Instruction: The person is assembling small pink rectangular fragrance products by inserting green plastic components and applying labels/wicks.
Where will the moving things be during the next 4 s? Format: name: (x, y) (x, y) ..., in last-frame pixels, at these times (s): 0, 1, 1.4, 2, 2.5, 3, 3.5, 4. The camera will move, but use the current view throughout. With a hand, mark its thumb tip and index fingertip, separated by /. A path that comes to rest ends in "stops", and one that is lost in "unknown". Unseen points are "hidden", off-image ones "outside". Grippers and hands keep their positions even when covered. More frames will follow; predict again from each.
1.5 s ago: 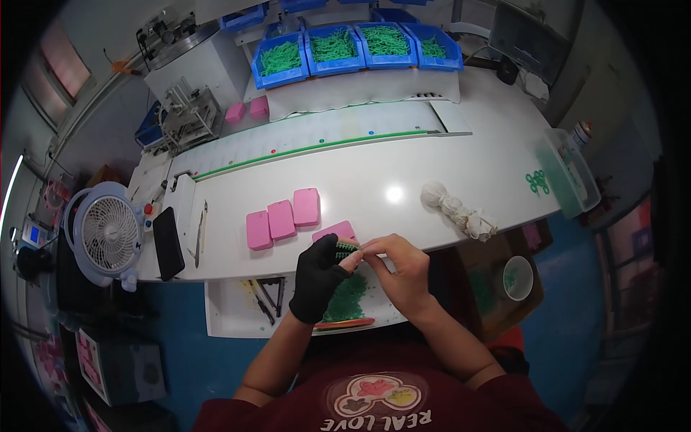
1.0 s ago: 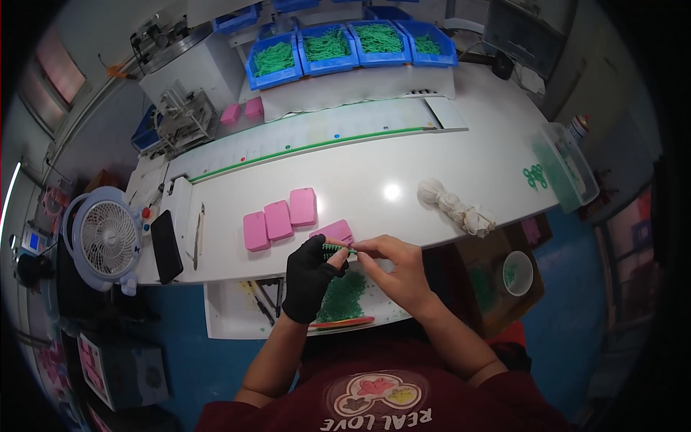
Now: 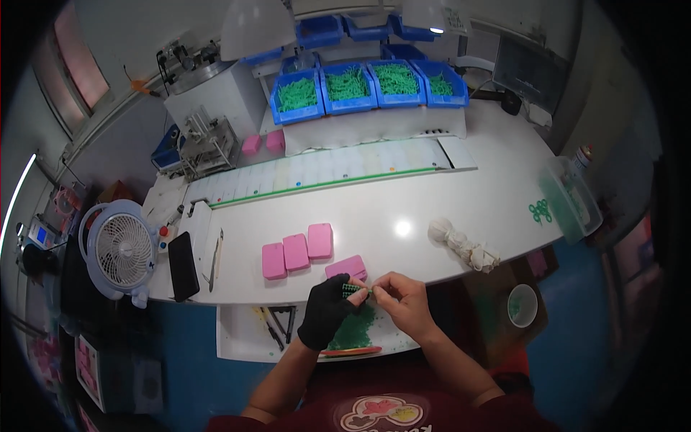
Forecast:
pink rectangular mold: (347, 269) (347, 269) (347, 269) (358, 283) (358, 304) (368, 304) (364, 304) (376, 272)
left hand: (364, 292)/(363, 289) (276, 78)/(270, 80) (329, 180)/(324, 170) (361, 294)/(352, 257) (350, 300)/(348, 288) (351, 296)/(359, 289) (361, 307)/(352, 299) (375, 297)/(368, 250)
right hand: (374, 291)/(373, 289) (368, 330)/(368, 328) (377, 323)/(371, 318) (394, 287)/(391, 293) (358, 307)/(363, 290) (359, 307)/(364, 286) (358, 298)/(371, 290) (369, 253)/(370, 247)

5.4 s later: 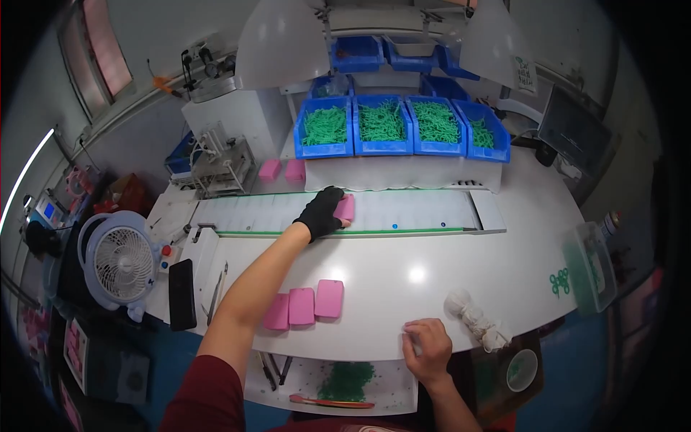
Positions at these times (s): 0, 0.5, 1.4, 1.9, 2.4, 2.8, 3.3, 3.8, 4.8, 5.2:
pink rectangular mold: (344, 208) (256, 296) (256, 296) (256, 296) (256, 296) (256, 296) hidden hidden hidden hidden
pink rectangular mold: (329, 298) (331, 299) (372, 368) (378, 366) (390, 367) (386, 369) (356, 369) (355, 380) (329, 387) (329, 381)
green branched plastic sprig: hidden hidden hidden hidden hidden (381, 357) (359, 359) (354, 366) (343, 380) (340, 369)
left hand: (345, 226)/(345, 196) (330, 313)/(329, 269) (366, 370)/(367, 339) (367, 360)/(361, 342) (376, 362)/(371, 345) (368, 366)/(377, 339) (364, 380)/(347, 341) (353, 385)/(350, 356) (299, 382)/(349, 357) (316, 386)/(339, 344)
right hand: (408, 336)/(410, 330) (407, 331)/(409, 327) (379, 359)/(365, 346) (381, 360)/(375, 344) (389, 359)/(394, 340) (391, 354)/(385, 339) (376, 359)/(368, 363) (363, 370)/(362, 373) (356, 376)/(355, 372) (355, 373)/(354, 370)

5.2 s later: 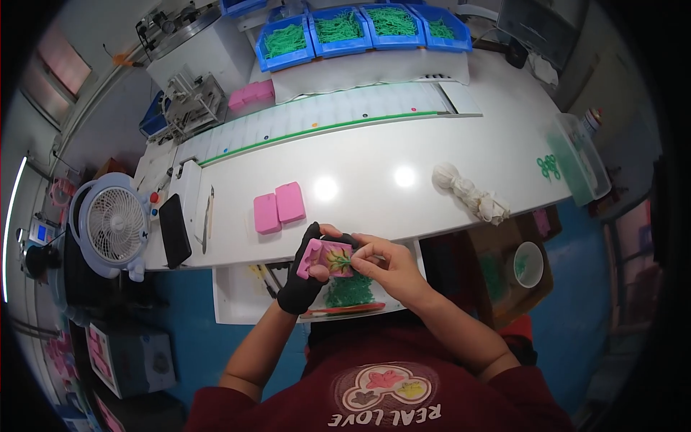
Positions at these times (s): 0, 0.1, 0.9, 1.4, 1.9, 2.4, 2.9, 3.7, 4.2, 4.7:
pink rectangular mold: (325, 260) (328, 261) (330, 264) (292, 235) (302, 249) (296, 248) (299, 253) (301, 249) (309, 240) (357, 233)
green branched plastic sprig: (338, 260) (339, 260) (344, 260) (356, 249) (352, 253) (351, 254) (352, 258) (356, 254) (370, 244) hidden
left hand: (315, 276)/(333, 235) (322, 280)/(334, 236) (353, 282)/(339, 237) (293, 230)/(312, 222) (320, 249)/(330, 233) (324, 250)/(321, 231) (311, 250)/(319, 235) (292, 240)/(327, 235) (312, 233)/(319, 237) (363, 253)/(348, 221)
right hand: (355, 262)/(353, 262) (351, 262)/(353, 264) (350, 265)/(347, 265) (366, 251)/(362, 249) (366, 259)/(369, 253) (364, 258)/(368, 253) (365, 259)/(369, 253) (369, 254)/(373, 250) (397, 217)/(409, 212) (355, 16)/(359, 16)

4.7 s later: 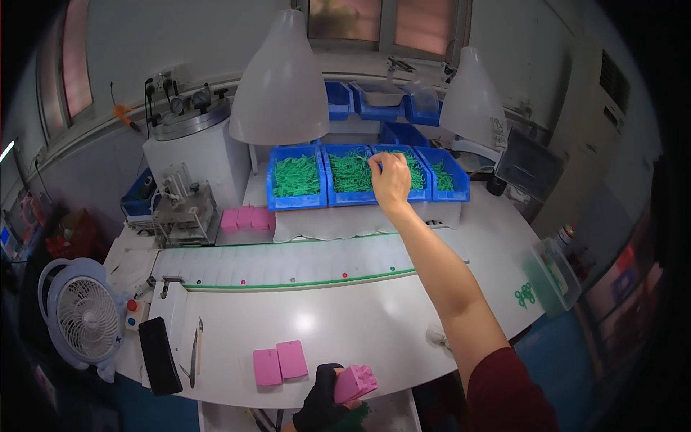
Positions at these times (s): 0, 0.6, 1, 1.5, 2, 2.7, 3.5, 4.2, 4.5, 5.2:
pink rectangular mold: (355, 383) (342, 401) (370, 394) (372, 392) (388, 409) outside (288, 261) (305, 372) stops
pink rectangular mold: (292, 360) (292, 360) (292, 360) (292, 360) (292, 360) (292, 360) (292, 360) (373, 400) (370, 395) (380, 388)
white tied cloth pouch: (437, 336) (437, 336) (439, 352) (391, 369) (444, 352) stops
left hand: (361, 400)/(346, 372) (362, 397)/(351, 372) (359, 379)/(341, 356) (358, 383)/(335, 354) (366, 385)/(347, 359) (365, 424)/(376, 386) (290, 269)/(276, 238) (375, 406)/(376, 378) (370, 402)/(357, 377) (366, 393)/(357, 375)
right hand: (371, 161)/(374, 161) (429, 258)/(435, 247) (437, 358)/(440, 333) (403, 372)/(391, 359) (382, 390)/(389, 373) (370, 388)/(369, 386) (388, 368)/(387, 365) (378, 379)/(360, 380) (373, 379)/(358, 371) (374, 386)/(370, 368)

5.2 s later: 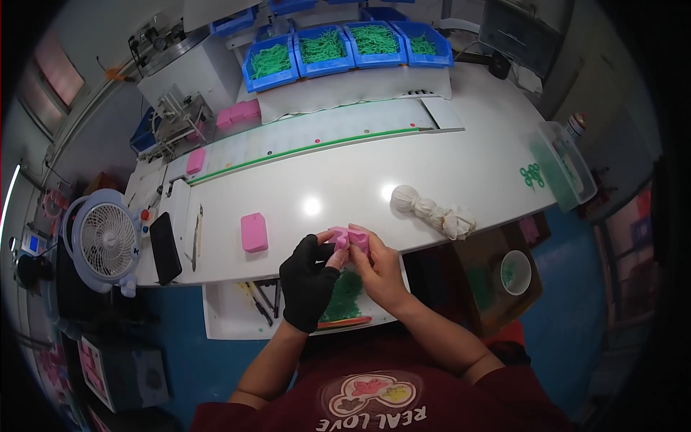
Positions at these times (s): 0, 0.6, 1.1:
pink rectangular mold: (350, 242) (329, 262) (330, 273)
left hand: (341, 252)/(333, 232) (343, 283)/(325, 246) (342, 292)/(328, 254)
right hand: (352, 246)/(350, 228) (349, 253)/(339, 259) (346, 269)/(345, 272)

